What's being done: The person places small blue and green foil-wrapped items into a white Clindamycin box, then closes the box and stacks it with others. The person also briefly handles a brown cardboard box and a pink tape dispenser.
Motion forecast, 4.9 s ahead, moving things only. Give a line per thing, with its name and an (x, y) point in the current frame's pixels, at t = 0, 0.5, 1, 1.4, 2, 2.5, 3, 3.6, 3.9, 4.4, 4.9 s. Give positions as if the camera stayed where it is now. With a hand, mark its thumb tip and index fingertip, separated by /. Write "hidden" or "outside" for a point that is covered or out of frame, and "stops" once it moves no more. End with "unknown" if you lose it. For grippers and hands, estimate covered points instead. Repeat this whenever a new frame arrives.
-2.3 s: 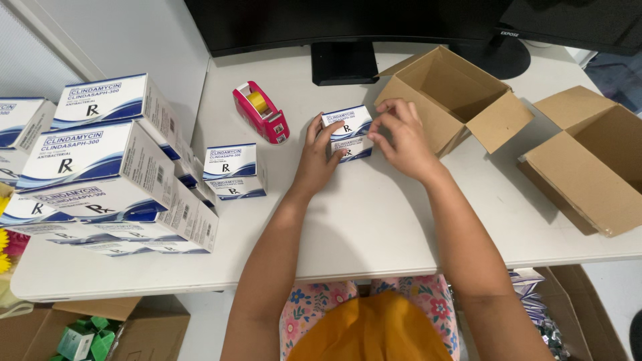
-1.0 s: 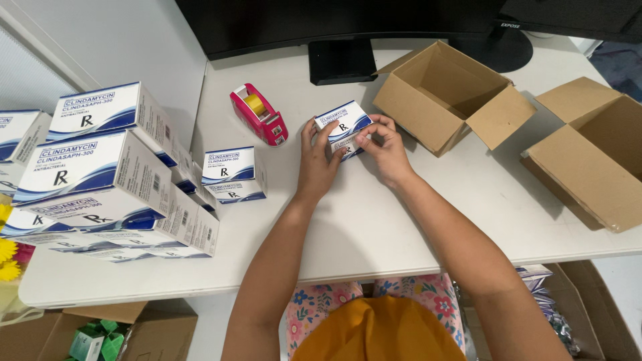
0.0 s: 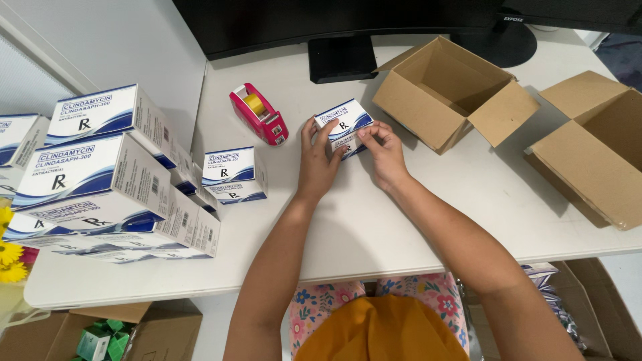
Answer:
white and blue Clindamycin box: (345, 127) (344, 127) (343, 127) (342, 128) (341, 129) (341, 130) (344, 129) (311, 98) (229, 109) (218, 128) (218, 128)
white and blue Clindamycin box: (88, 186) (88, 186) (88, 186) (88, 186) (88, 186) (88, 186) (88, 186) (88, 186) (88, 186) (88, 186) (66, 191)
white and blue Clindamycin box: (108, 118) (108, 118) (108, 118) (108, 118) (108, 118) (108, 118) (108, 118) (108, 118) (108, 118) (108, 118) (77, 122)
left hand: (346, 149)/(336, 121) (346, 148)/(336, 120) (346, 148)/(335, 120) (345, 148)/(335, 121) (342, 151)/(335, 123) (340, 151)/(335, 123) (342, 152)/(336, 125) (319, 189)/(284, 153) (128, 282)/(33, 328) (85, 267)/(19, 282) (80, 224)/outside
right hand: (362, 133)/(360, 136) (360, 132)/(362, 138) (361, 129)/(364, 135) (365, 127)/(368, 130) (359, 132)/(369, 129) (369, 120)/(367, 124) (361, 126)/(369, 124) (292, 128)/(308, 88) (209, 138)/(209, 101) (184, 163)/(175, 145) (75, 171)/(42, 144)

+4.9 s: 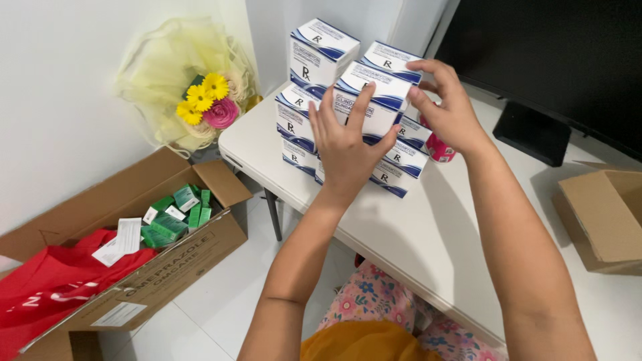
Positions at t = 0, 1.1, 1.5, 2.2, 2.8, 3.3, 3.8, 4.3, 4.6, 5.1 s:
white and blue Clindamycin box: (369, 101) (381, 208) stops
white and blue Clindamycin box: (393, 66) (414, 193) (401, 176) stops
pink tape dispenser: (438, 146) (438, 146) (438, 146) (438, 146) (449, 135) (454, 138) (477, 153) stops
smaller open brown cardboard box: (604, 219) (604, 219) (604, 219) (604, 219) (604, 219) (604, 219) (604, 219) (607, 235) (524, 229) (501, 233)
left hand: (398, 127)/(370, 85) (413, 245)/(390, 206) (414, 236)/(371, 189) (353, 151)/(305, 129) (355, 118)/(339, 98) (515, 247)/(514, 195) (622, 281)/(635, 233) (633, 295)/outside (592, 314)/(620, 305) (554, 316)/(580, 301)
right hand: (409, 94)/(409, 67) (437, 219)/(439, 200) (440, 191)/(443, 171) (405, 115)/(398, 105) (471, 154)/(476, 141) (460, 158)/(485, 151) outside outside outside outside

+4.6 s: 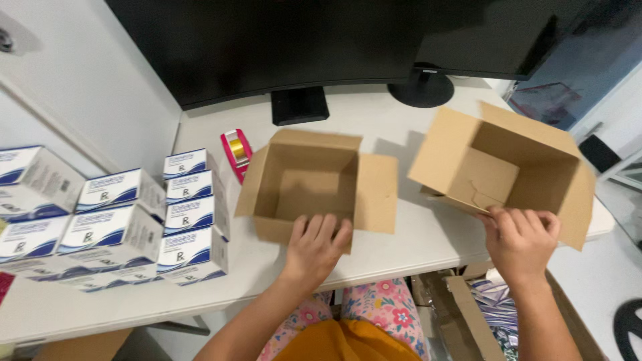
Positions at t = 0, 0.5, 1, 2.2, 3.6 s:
smaller open brown cardboard box: (309, 189) (291, 208) (282, 220) (351, 159) (345, 147)
larger open brown cardboard box: (507, 172) (439, 173) (398, 199) (568, 180) (564, 175)
left hand: (341, 239)/(345, 223) (319, 266)/(320, 244) (315, 275)/(310, 241) (365, 192)/(361, 181) (370, 220)/(390, 215)
right hand: (485, 214)/(494, 216) (432, 210)/(433, 213) (408, 221)/(413, 204) (535, 200)/(543, 178) (381, 257)/(371, 242)

